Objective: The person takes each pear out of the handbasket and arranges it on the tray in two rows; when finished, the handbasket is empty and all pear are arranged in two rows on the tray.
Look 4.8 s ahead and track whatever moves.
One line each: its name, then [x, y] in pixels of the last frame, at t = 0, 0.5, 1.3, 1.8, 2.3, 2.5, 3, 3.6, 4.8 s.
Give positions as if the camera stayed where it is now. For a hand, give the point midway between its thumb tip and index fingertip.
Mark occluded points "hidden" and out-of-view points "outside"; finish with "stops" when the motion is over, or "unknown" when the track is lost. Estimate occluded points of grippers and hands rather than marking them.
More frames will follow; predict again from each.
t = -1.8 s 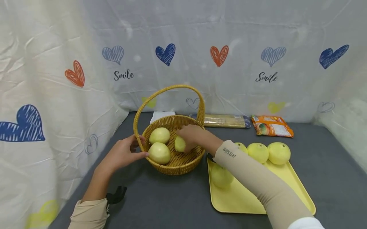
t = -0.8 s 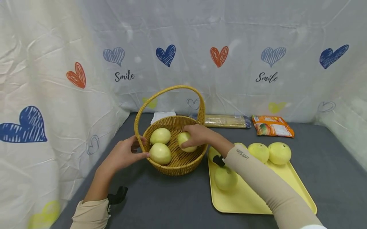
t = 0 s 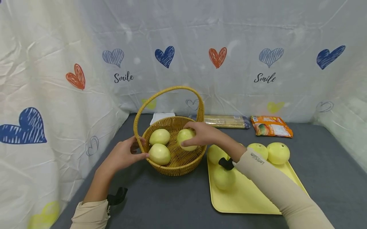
yellow-green pear: [188, 139] [192, 141] [195, 144] [206, 147] [221, 153] [228, 156] [243, 163] [246, 171] [244, 172]
right hand: [181, 137] [185, 138] [190, 141] [202, 143] [218, 149] [225, 152] [240, 157] [243, 164] [224, 175]

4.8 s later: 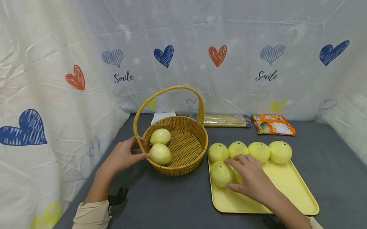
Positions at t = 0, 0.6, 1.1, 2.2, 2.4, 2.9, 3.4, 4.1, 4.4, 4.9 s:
yellow-green pear: [160, 154] [160, 154] [160, 154] [158, 153] [158, 153] [158, 153] [160, 151] [163, 151] [165, 152] [172, 153]
right hand: [224, 175] [214, 167] [174, 154] [155, 153] [155, 151] [152, 148] [155, 148] [159, 145] [160, 147] [168, 149]

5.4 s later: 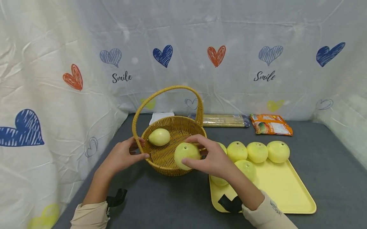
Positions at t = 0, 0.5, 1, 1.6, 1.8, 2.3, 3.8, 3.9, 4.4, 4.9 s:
yellow-green pear: [187, 156] [203, 159] [225, 160] [249, 160] [256, 161] [267, 164] [267, 172] stops
right hand: [183, 152] [199, 154] [223, 155] [247, 154] [254, 154] [265, 157] [265, 165] [265, 164] [238, 150] [184, 144]

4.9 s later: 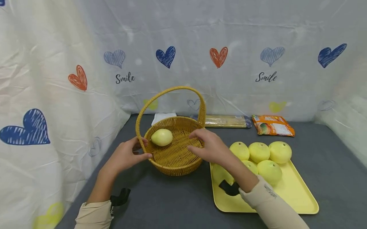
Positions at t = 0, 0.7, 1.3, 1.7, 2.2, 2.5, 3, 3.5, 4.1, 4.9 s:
yellow-green pear: [162, 137] [161, 137] [162, 142] [164, 145] [167, 146] [168, 149] [169, 150] [169, 152] [171, 152] [179, 157]
right hand: [187, 144] [156, 143] [160, 143] [163, 144] [166, 147] [166, 151] [166, 152] [167, 154] [168, 154] [176, 157]

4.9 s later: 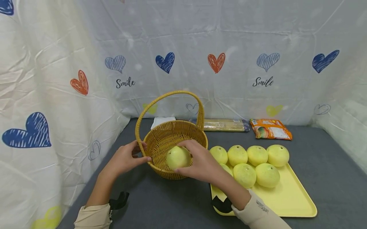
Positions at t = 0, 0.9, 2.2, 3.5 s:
yellow-green pear: [178, 159] [191, 162] [234, 153] [287, 162]
right hand: [175, 159] [189, 161] [231, 151] [287, 159]

